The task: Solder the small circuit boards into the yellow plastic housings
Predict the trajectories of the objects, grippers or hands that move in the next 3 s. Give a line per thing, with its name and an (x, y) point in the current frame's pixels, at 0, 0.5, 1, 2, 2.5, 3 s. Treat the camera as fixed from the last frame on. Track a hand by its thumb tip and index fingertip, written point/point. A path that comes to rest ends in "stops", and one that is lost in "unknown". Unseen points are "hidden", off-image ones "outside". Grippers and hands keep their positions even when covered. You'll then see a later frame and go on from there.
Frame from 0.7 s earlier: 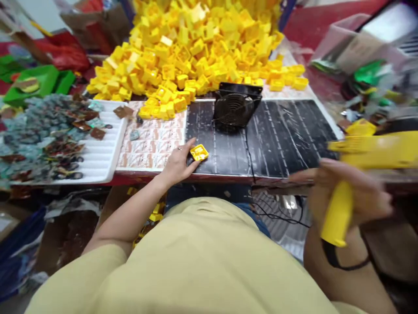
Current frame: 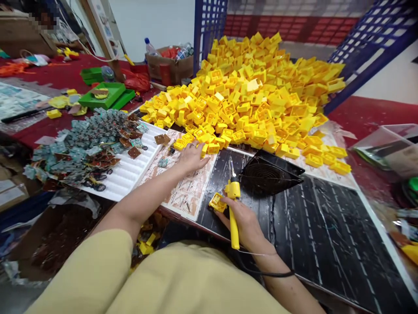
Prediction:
yellow soldering gun: (233, 192) (246, 191) (249, 190) (241, 189) (251, 196) (256, 195)
yellow plastic housing: (217, 203) (230, 202) (236, 202) (237, 209) (245, 213) (248, 209)
yellow plastic housing: hidden (214, 177) (223, 192) (226, 197) (238, 203) (238, 203)
yellow plastic housing: hidden hidden (210, 194) (226, 203) stops
yellow plastic housing: hidden (205, 163) (205, 163) (192, 174) (208, 199) (208, 199)
left hand: (207, 158)/(204, 145) (214, 198)/(222, 176) (210, 197)/(219, 184) (201, 179)/(198, 167) (189, 164)/(188, 159) (180, 121)/(182, 125)
right hand: (218, 211)/(220, 200) (233, 212)/(234, 199) (234, 211)/(236, 197) (226, 211)/(229, 197) (236, 217)/(236, 200) (243, 209)/(242, 193)

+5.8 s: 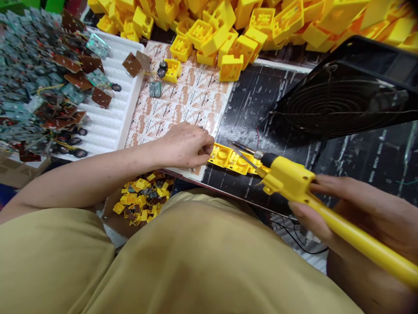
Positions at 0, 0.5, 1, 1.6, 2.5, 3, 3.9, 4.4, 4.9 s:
yellow soldering gun: (287, 181) (325, 163) (283, 177) (278, 174) (275, 183) (272, 177) (276, 181) hidden hidden
small wired circuit board: (155, 89) (155, 89) (155, 89) (155, 89) (155, 89) (155, 89) (155, 89) (152, 87) (227, 109)
small brown circuit board: (132, 65) (132, 65) (132, 65) (132, 65) (132, 65) (132, 65) (132, 65) (158, 91) (189, 124)
left hand: (203, 155)/(202, 155) (205, 148)/(207, 148) (202, 149)/(204, 147) (206, 148)/(206, 149) (207, 148)/(208, 150) (205, 149)/(206, 151) (206, 149)/(207, 151) (148, 74)/(155, 69) (213, 95)/(211, 102)
right hand: (282, 205)/(312, 178) (413, 172)/(349, 148) (286, 190)/(311, 170) (281, 186)/(302, 166) (273, 202)/(280, 204) (279, 198)/(286, 183) (283, 198)/(289, 202) unknown

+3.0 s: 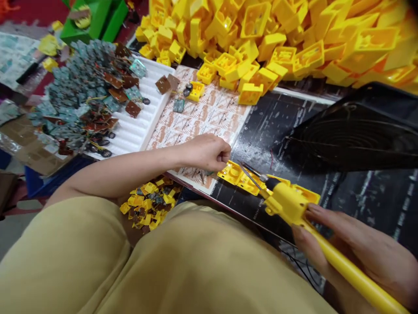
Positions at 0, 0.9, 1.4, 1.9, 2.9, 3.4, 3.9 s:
yellow soldering gun: (287, 203) (291, 208) hidden hidden (350, 172) (332, 203) (317, 229)
small wired circuit board: (178, 106) (178, 106) (178, 103) (247, 132) (288, 179) hidden hidden
small brown circuit board: (163, 85) (163, 85) (184, 110) (209, 140) (188, 133) stops
left hand: (220, 165)/(221, 167) (221, 165)/(221, 167) (177, 92)/(183, 88) (234, 118)/(232, 124) (284, 159)/(291, 161) (242, 167)/(242, 168) (241, 169)/(238, 169)
right hand: (293, 226)/(302, 212) (298, 227)/(305, 232) unknown

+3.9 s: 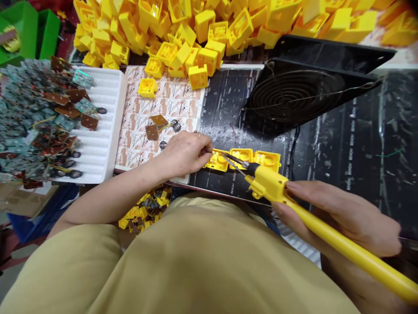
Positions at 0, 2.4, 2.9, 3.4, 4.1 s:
yellow soldering gun: (269, 184) (257, 192) (276, 173) (295, 154) (262, 144)
yellow plastic housing: (267, 161) (267, 161) (267, 161) (264, 164) (254, 168)
yellow plastic housing: (206, 162) (206, 162) (207, 167) (207, 172) hidden
small brown circuit board: (159, 121) (159, 121) (159, 121) (159, 121) (165, 111)
left hand: (206, 153)/(206, 153) (205, 157)/(206, 166) (208, 156)/(204, 162) (214, 179)/(222, 160) (166, 107)/(159, 112)
right hand: (271, 199)/(285, 189) (264, 208)/(269, 209) unknown

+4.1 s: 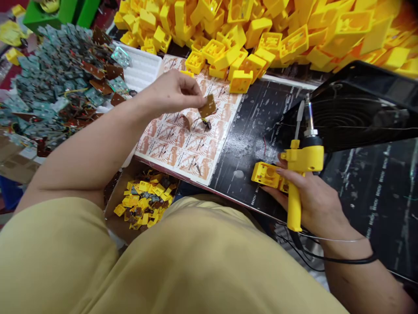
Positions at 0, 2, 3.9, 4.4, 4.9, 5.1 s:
yellow soldering gun: (302, 160) hidden (316, 201) (310, 205) (304, 210) (299, 208)
yellow plastic housing: (264, 174) (243, 170) stops
left hand: (209, 102)/(197, 106) (233, 163)/(229, 167) (225, 167)/(229, 153) (235, 163)/(231, 165) (233, 166)/(228, 170) (232, 166)/(226, 171)

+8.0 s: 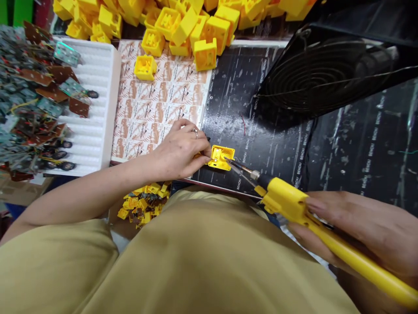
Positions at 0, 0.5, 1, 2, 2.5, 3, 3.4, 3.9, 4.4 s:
yellow soldering gun: (285, 201) (277, 198) (270, 196) (293, 186) (283, 200) (291, 198) (288, 193) (286, 193) (288, 188)
left hand: (209, 155)/(204, 158) (207, 155)/(203, 160) (210, 155)/(204, 160) (212, 149)/(209, 153) (211, 156)/(205, 160) (212, 155)/(206, 161) (211, 155)/(206, 161) (211, 155)/(206, 161) (215, 146)/(212, 151)

